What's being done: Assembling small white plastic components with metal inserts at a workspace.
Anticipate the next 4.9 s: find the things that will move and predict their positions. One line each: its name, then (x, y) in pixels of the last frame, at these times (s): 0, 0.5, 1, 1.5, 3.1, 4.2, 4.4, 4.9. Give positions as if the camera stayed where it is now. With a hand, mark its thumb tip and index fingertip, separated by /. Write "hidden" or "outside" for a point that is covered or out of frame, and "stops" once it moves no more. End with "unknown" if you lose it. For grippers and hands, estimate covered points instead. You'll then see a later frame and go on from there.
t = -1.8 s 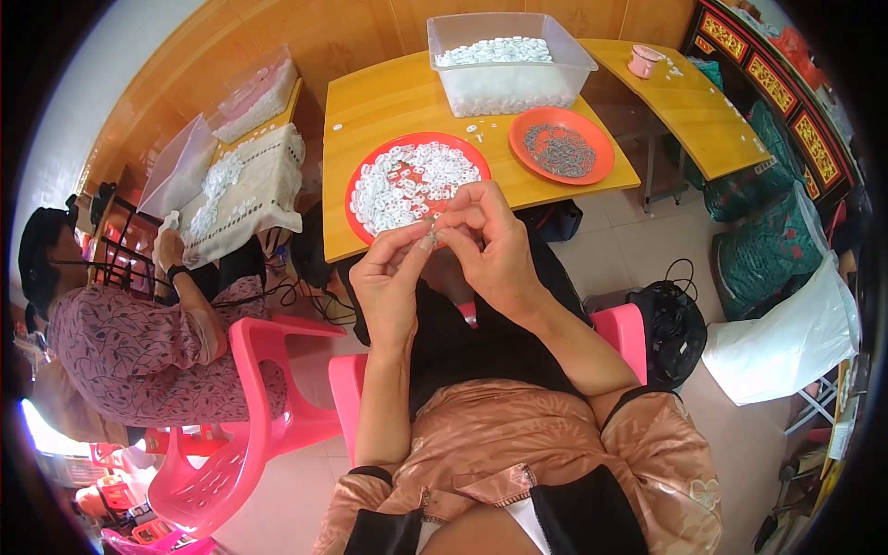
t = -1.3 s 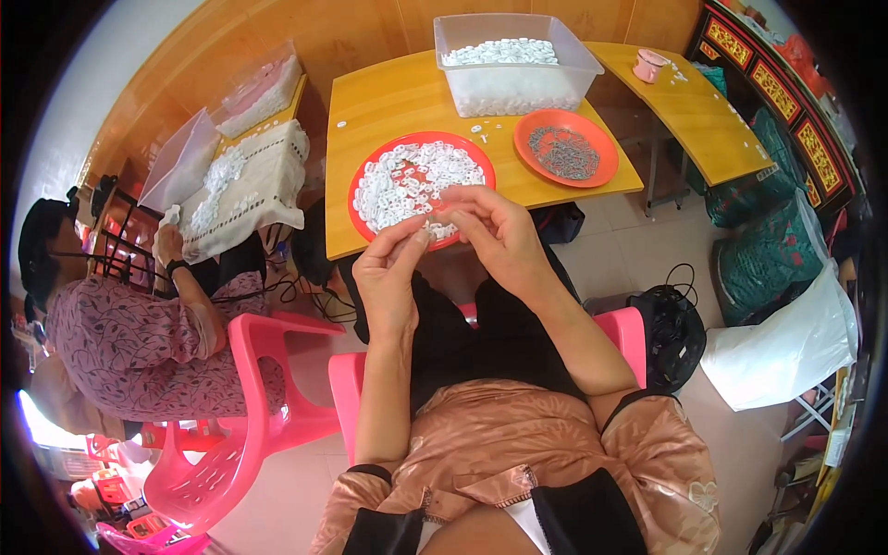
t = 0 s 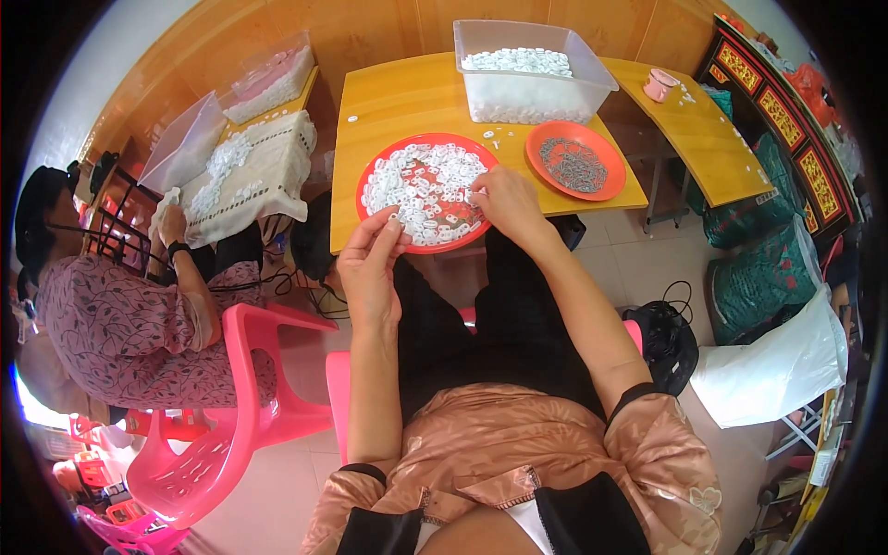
small white plastic base piece: (397, 216) (406, 217) (444, 235) (447, 230) (451, 230) (453, 237) (458, 238) (450, 243)
left hand: (398, 224)/(395, 210) (411, 224)/(411, 211) (439, 233)/(449, 222) (436, 232)/(443, 217) (459, 241)/(446, 214) (461, 250)/(448, 215) (460, 253)/(452, 217) (457, 253)/(470, 227)
right hand: (483, 191)/(485, 188) (468, 196)/(469, 190) (471, 242)/(456, 228) (476, 218)/(467, 215) (475, 229)/(476, 204) (478, 242)/(467, 226) (480, 239)/(470, 224) (472, 246)/(495, 232)

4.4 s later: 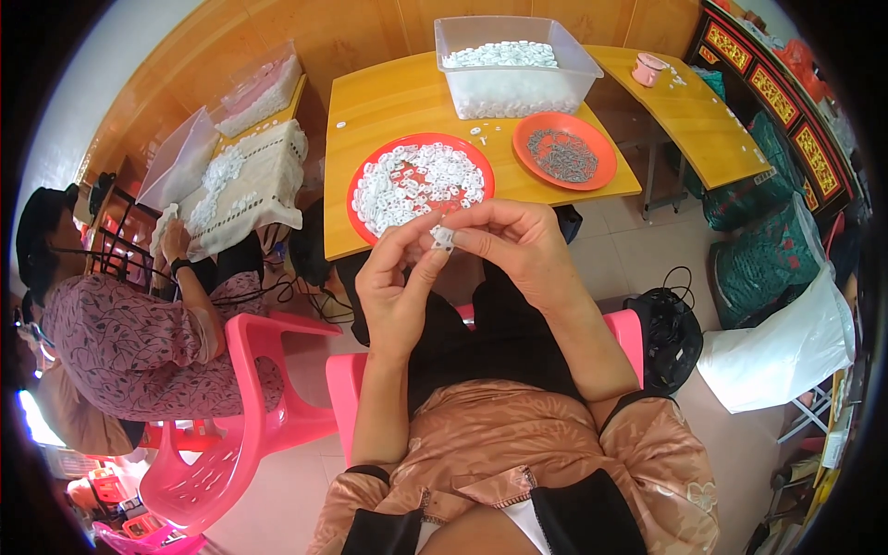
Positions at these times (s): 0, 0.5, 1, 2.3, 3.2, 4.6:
left hand: (444, 254)/(434, 219) (440, 255)/(454, 228) (433, 243)/(448, 219) (412, 247)/(439, 221) (437, 239)/(442, 216) (334, 234)/(339, 222)
right hand: (462, 240)/(452, 224) (454, 247)/(477, 231) (449, 236)/(451, 260) (433, 263)/(445, 242) (453, 232)/(451, 260) (476, 119)/(476, 127)

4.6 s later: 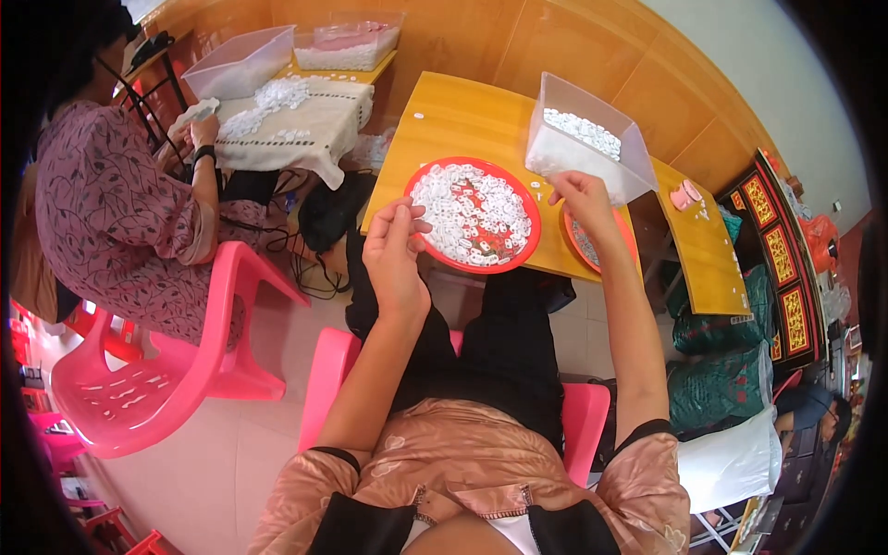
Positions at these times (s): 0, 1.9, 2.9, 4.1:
small white plastic base piece: hidden hidden (371, 419) (373, 384)
left hand: (404, 210)/(411, 202) (431, 216)/(437, 210) (574, 409)/(558, 407) (570, 413)/(560, 408)
right hand: (556, 177)/(550, 182) (504, 228)/(508, 229) (390, 424)/(388, 414) (390, 391)/(391, 382)

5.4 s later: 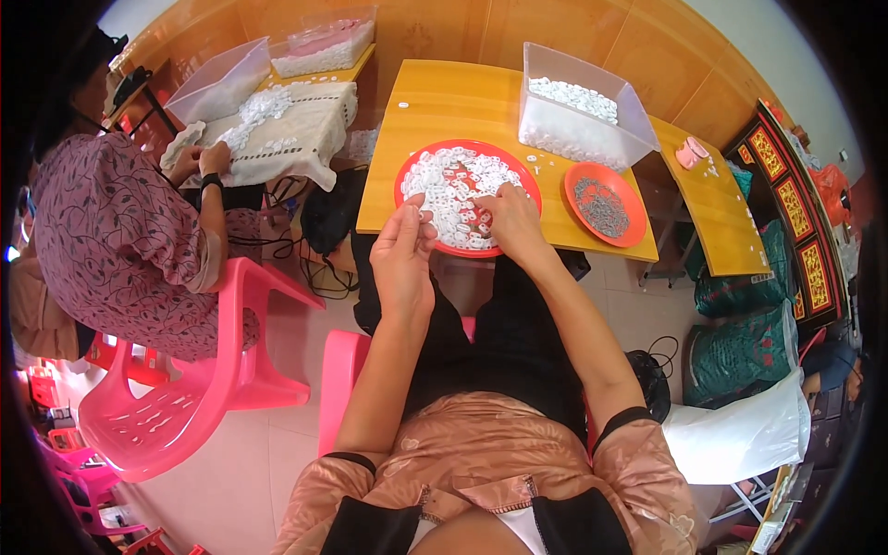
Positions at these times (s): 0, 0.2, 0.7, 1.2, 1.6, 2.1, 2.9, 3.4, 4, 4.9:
small white plastic base piece: (420, 210) (418, 212) (428, 213) (424, 212) (429, 211) (476, 228) (487, 234) (488, 236) (493, 241) (491, 234)
left hand: (412, 209)/(422, 197) (413, 210)/(422, 197) (420, 211)/(429, 197) (418, 210)/(426, 196) (431, 214)/(434, 198) (478, 233)/(484, 212) (489, 240)/(495, 222) (492, 243)/(497, 223) (493, 249)/(500, 228) (488, 242)/(493, 222)
right hand: (497, 211)/(486, 201) (504, 202)/(500, 196) (498, 196)/(499, 194) (489, 205)/(490, 202) (483, 202)/(489, 199) (503, 232)/(498, 217) (513, 244)/(510, 223) (517, 243)/(512, 223) (519, 244)/(518, 221) (513, 242)/(509, 230)

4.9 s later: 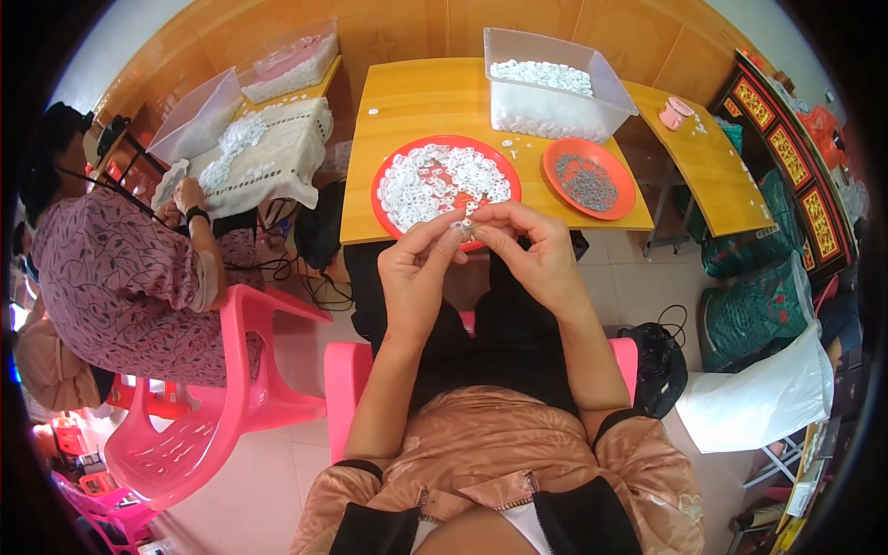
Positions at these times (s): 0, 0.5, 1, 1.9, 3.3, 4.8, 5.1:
small white plastic base piece: (463, 226) (463, 233) (465, 236) (396, 210) (377, 205) (435, 219) (436, 219)
left hand: (462, 235)/(464, 214) (465, 239)/(463, 224) (466, 242)/(466, 228) (399, 216)/(399, 203) (376, 213)/(375, 201) (431, 227)/(430, 212) (437, 229)/(432, 215)
right hand: (488, 231)/(482, 219) (484, 235)/(481, 228) (482, 239)/(479, 233) (480, 174)/(474, 174) (444, 186)/(445, 185) (477, 221)/(466, 207) (476, 221)/(464, 205)

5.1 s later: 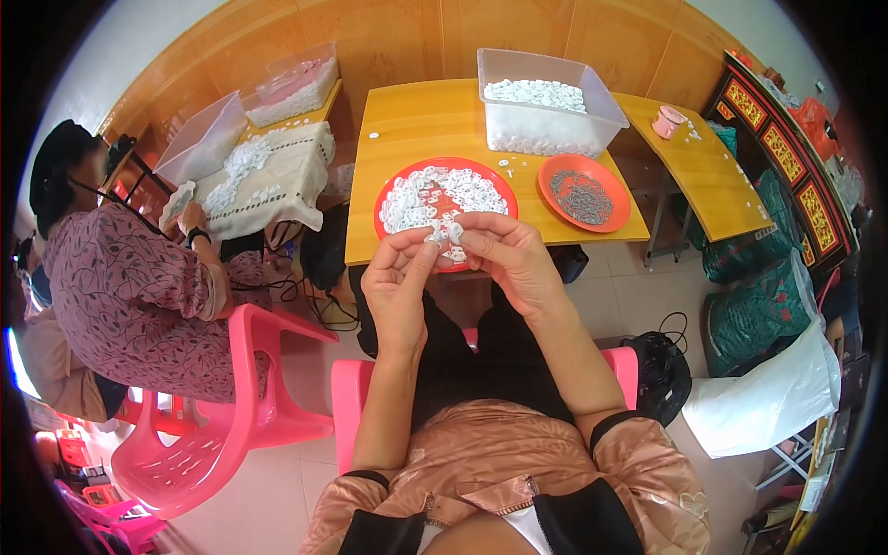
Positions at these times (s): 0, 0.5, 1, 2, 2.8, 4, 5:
small white plastic base piece: (436, 236) (441, 238) (445, 240) (449, 243) (459, 248) (451, 250) (444, 257)
small white plastic cover piece: (455, 232) (454, 232) (455, 232) (452, 239) (462, 244) (452, 248) (445, 254)
left hand: (437, 246)/(432, 232) (439, 247)/(435, 234) (442, 248)/(438, 235) (447, 252)/(437, 245) (459, 262)/(448, 253) (449, 255)/(458, 229) (429, 255)/(454, 235)
right hand: (473, 236)/(461, 222) (471, 236)/(461, 222) (468, 241)/(461, 222) (471, 247)/(470, 223) (482, 247)/(489, 222) (470, 242)/(463, 265) (448, 275)/(457, 241)

